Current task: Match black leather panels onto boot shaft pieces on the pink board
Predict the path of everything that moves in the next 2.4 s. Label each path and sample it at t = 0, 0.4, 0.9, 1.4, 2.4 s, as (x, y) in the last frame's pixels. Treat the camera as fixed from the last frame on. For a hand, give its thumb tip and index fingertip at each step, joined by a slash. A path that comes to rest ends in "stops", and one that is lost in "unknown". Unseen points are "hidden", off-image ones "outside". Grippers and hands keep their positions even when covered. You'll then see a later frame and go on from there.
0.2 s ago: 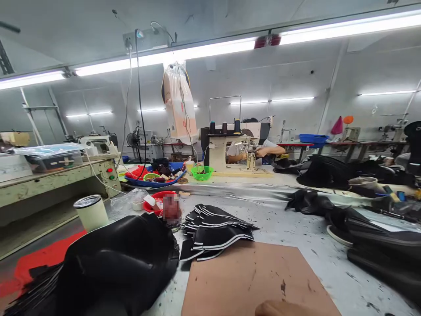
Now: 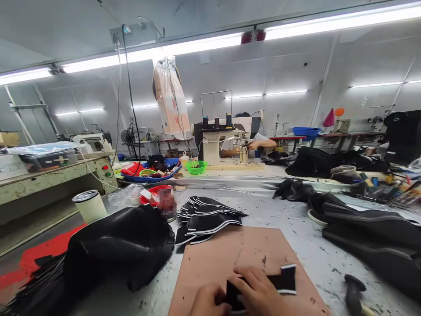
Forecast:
right hand: (246, 296)/(228, 287) (246, 315)/(234, 309) (228, 304)/(229, 310) (230, 305)/(229, 312) (237, 308)/(231, 313)

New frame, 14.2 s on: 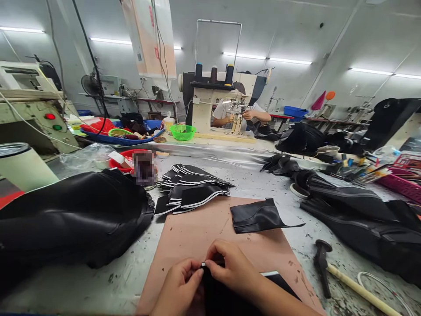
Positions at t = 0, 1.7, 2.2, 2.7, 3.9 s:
small black leather panel with taped edge: (258, 216) (258, 216) (260, 227) (230, 246) (230, 247)
large black boot shaft piece: (240, 297) hidden hidden (246, 283) (246, 284)

